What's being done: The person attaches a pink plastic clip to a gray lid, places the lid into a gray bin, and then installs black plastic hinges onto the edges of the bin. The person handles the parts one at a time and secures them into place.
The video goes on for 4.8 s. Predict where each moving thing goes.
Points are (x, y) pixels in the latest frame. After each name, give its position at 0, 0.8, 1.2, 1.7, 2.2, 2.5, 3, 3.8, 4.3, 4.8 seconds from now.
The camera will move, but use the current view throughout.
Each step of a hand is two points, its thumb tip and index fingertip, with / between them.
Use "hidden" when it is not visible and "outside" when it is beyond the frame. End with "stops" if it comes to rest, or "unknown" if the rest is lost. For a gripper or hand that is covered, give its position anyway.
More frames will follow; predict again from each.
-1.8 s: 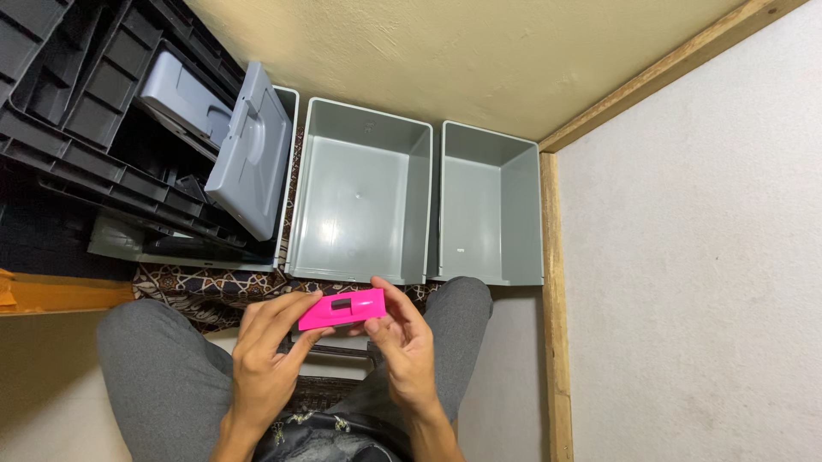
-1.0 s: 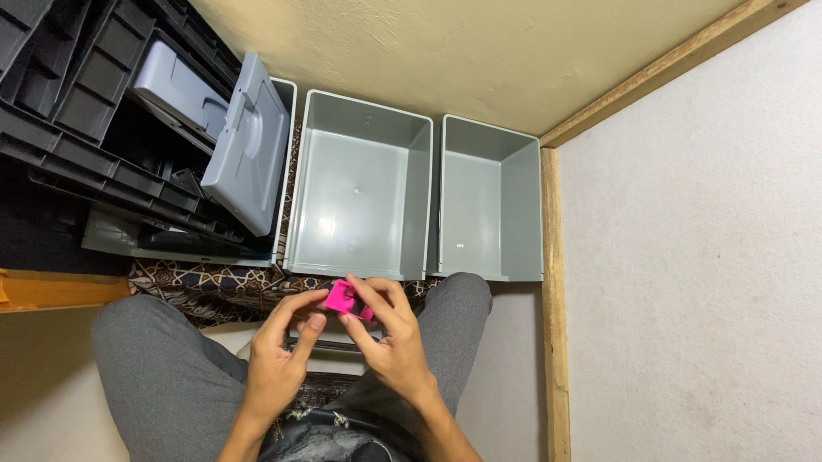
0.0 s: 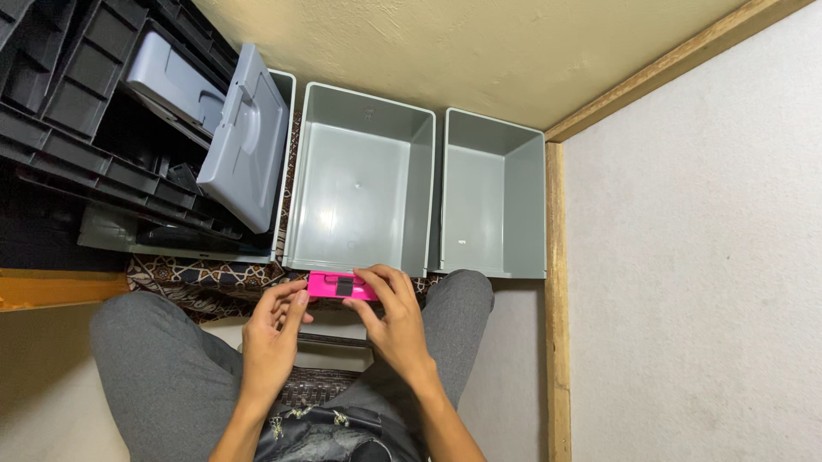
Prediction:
pink plastic clip: (343, 286) (326, 262) (324, 264) (323, 261) (334, 260) stops
gray lid with recessed handle: (245, 140) (245, 140) (245, 140) (227, 144) (226, 148) (247, 174) (295, 276) (312, 295) (325, 290) (332, 289)
left hand: (304, 299)/(305, 284) (261, 282)/(254, 275) (237, 249)/(203, 232) (249, 226)/(231, 227) (230, 231)/(215, 228) (209, 255)/(190, 245) (186, 309)/(187, 281) (196, 309)/(206, 286) (213, 323)/(204, 289) (214, 323)/(217, 296)
right hand: (348, 303)/(359, 271) (337, 277)/(342, 258) (339, 278)/(341, 262) (336, 276)/(341, 260) (335, 274)/(338, 259) (343, 272)/(346, 251) (412, 251)/(418, 227) (425, 273)/(415, 255) (436, 282)/(434, 251) (441, 283)/(453, 252)

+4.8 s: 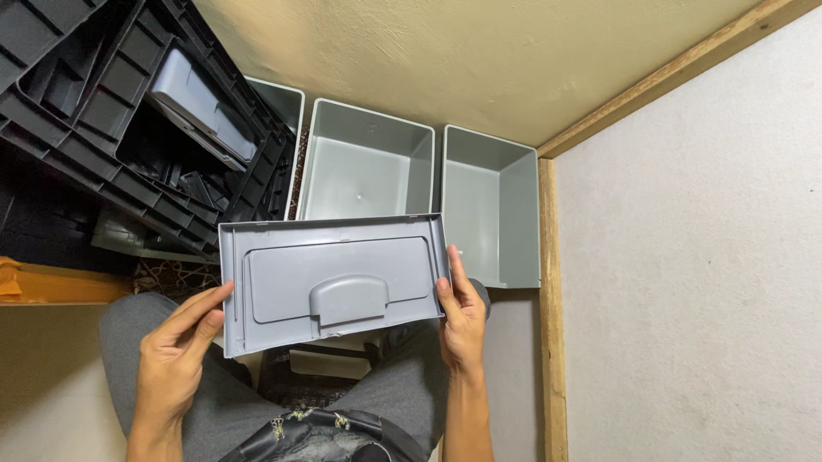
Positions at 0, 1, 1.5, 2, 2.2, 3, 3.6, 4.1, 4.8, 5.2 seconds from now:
pink plastic clip: (337, 259) (337, 259) (337, 259) (337, 259) (340, 262) (345, 264) (379, 279) (355, 311) (353, 327) (355, 332)
gray lid with recessed handle: (335, 282) (328, 283) (311, 288) (251, 291) (230, 301) (221, 310) (263, 317) (306, 337) (322, 352) (325, 354)
left hand: (223, 315)/(226, 291) (187, 308)/(206, 281) (220, 321)/(199, 311) (181, 307)/(168, 300) (162, 312)/(148, 311) (154, 322)/(134, 323) (185, 318)/(174, 310) (234, 339)/(224, 323) (248, 359)/(239, 337) (249, 358)/(240, 336)
right hand: (439, 281)/(451, 252) (428, 316)/(439, 250) (408, 270)/(414, 251) (365, 264)/(361, 251) (354, 269)/(355, 257) (353, 274)/(355, 267) (366, 303)/(374, 268) (351, 330)/(360, 283) (354, 343)/(359, 298) (363, 342)/(357, 306)

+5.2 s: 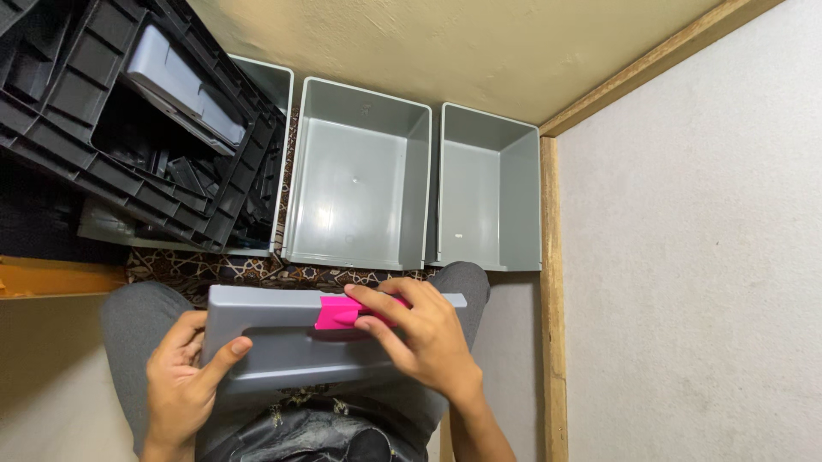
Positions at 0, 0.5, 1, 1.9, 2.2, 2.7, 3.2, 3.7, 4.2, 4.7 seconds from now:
pink plastic clip: (353, 312) (342, 336) (321, 354) (319, 362) (318, 362) (317, 362) (316, 362) (318, 361) (316, 357) (314, 351)
gray lid with recessed handle: (321, 338) (326, 363) (319, 378) (313, 387) stops
left hand: (243, 342)/(234, 320) (267, 352)/(242, 308) (303, 373)/(290, 339) (297, 384)/(289, 352) (296, 384)/(289, 352) (296, 388)/(288, 355) (297, 386)/(287, 353) (298, 382)/(288, 352) (299, 379)/(289, 347) (293, 375)/(283, 340)
right hand: (360, 323)/(354, 287) (338, 343)/(340, 315) (325, 376)/(326, 330) (334, 385)/(352, 344) (334, 385)/(352, 344) (335, 378)/(347, 345) (331, 379)/(347, 343) (334, 376)/(349, 343) (330, 375)/(350, 341) (332, 366)/(334, 331)

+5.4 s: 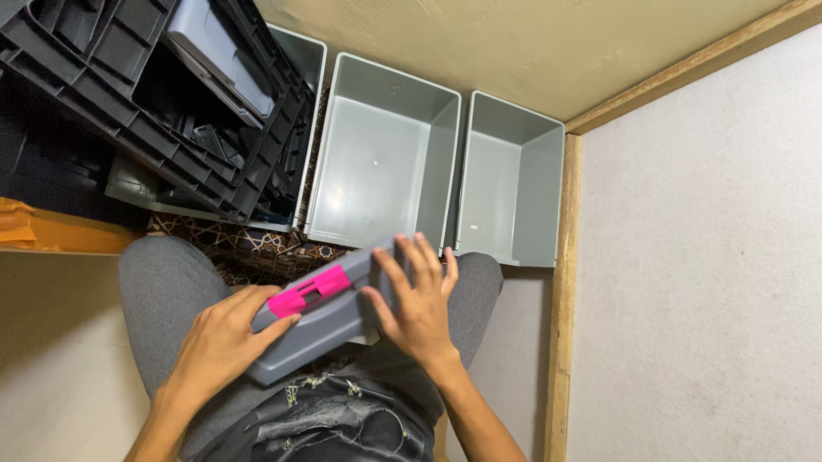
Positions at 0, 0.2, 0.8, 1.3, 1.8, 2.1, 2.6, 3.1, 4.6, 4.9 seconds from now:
pink plastic clip: (308, 291) (294, 262) (337, 236) (406, 223) (478, 215) (483, 205) (483, 193) (460, 202) (467, 201) (467, 201)
gray lid with recessed handle: (327, 312) (332, 268) (376, 242) (427, 235) (487, 229) (490, 220) (489, 207) (472, 213) (480, 216) (480, 216)
gray plastic bin: (383, 155) (383, 155) (383, 155) (383, 155) (383, 155) (383, 155) (383, 155) (383, 155) (380, 168) (374, 174)
left hand: (291, 319)/(281, 291) (289, 295)/(273, 274) (339, 270)/(337, 259) (404, 264)/(401, 252) (476, 258)/(459, 235) (478, 258)/(455, 224) (472, 251)/(461, 247) (448, 247)/(437, 250) (321, 234)/(298, 223) (310, 222)/(301, 227)
right hand: (363, 291)/(379, 249) (383, 281)/(416, 236) (391, 313)/(420, 268) (422, 321)/(463, 277) (466, 302)/(481, 277) (477, 278)/(489, 261) (468, 258)/(478, 244) (447, 263)/(456, 248) (427, 249)/(434, 260) (438, 247)/(444, 260)

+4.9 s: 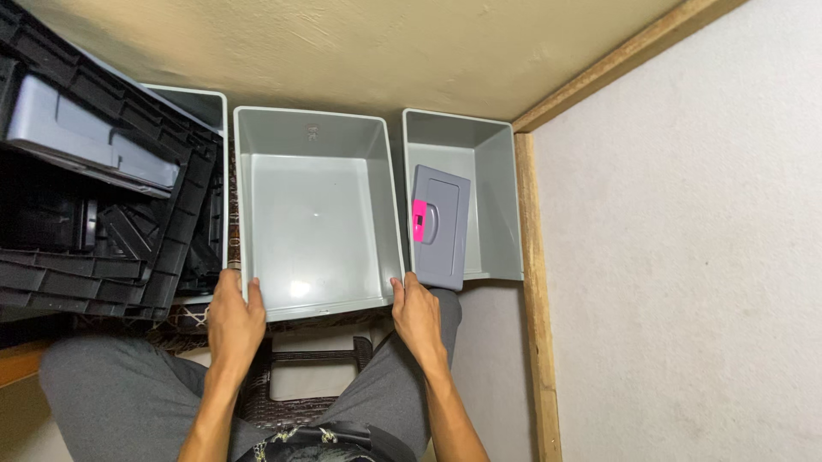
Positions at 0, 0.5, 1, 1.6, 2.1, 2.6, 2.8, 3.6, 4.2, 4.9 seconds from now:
gray plastic bin: (317, 214) (340, 192) (432, 201) (491, 191) (504, 192) (497, 205) stops
black ribbed plastic frame: (51, 148) (51, 148) (51, 148) (51, 148) (51, 148) (51, 148) (51, 148) (51, 148) (51, 148) (77, 164)
left hand: (254, 280)/(247, 285) (257, 281)/(246, 291) (349, 274)/(342, 282) (427, 237)/(417, 242) (458, 246)/(434, 239) (451, 281)/(426, 246) (425, 296)/(398, 262) (192, 325)/(157, 311) (92, 325)/(50, 313) (79, 315)/(63, 308)
right hand: (395, 280)/(405, 292) (431, 296)/(440, 310) (501, 319)/(495, 326) (545, 296)/(537, 307) (556, 292)/(558, 298) (543, 306)/(566, 299) (503, 312)/(522, 295) (275, 340)/(283, 305) (138, 359)/(132, 317) (155, 344)/(152, 306)

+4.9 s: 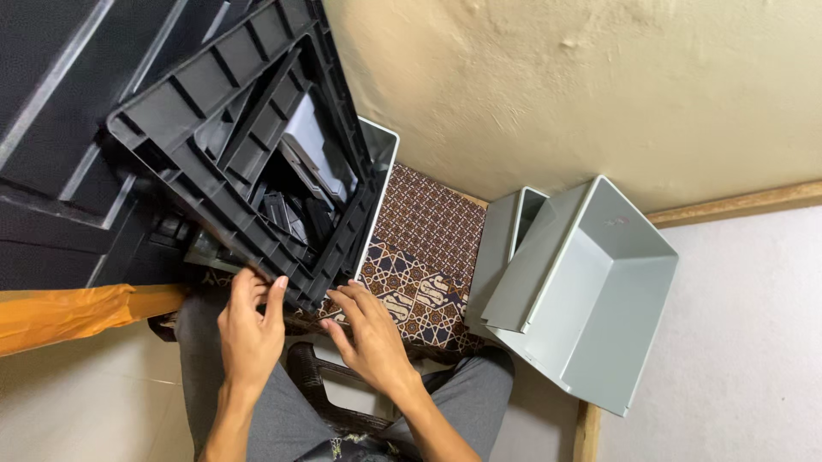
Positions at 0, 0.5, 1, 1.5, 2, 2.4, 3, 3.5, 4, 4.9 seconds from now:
black ribbed plastic frame: (272, 154) (258, 165) (346, 221) (379, 246) (359, 234) (337, 283) (357, 340) (368, 330) (413, 281) (418, 267)
left hand: (281, 281)/(265, 270) (267, 313)/(249, 285) (275, 344)/(284, 310) (303, 322)/(311, 291) (287, 313)/(289, 284) (277, 321)/(281, 288) (285, 328)/(294, 291) (313, 334)/(301, 281) (347, 310)/(343, 260) (359, 299)/(374, 298)
right hand: (325, 324)/(332, 292) (398, 317)/(411, 287) (496, 311)/(483, 286) (503, 367)/(486, 342) (482, 350)/(482, 328) (487, 337)/(466, 333) (497, 351)/(513, 314) (505, 350)/(534, 314) (561, 364)/(597, 336) (472, 441)/(497, 388)

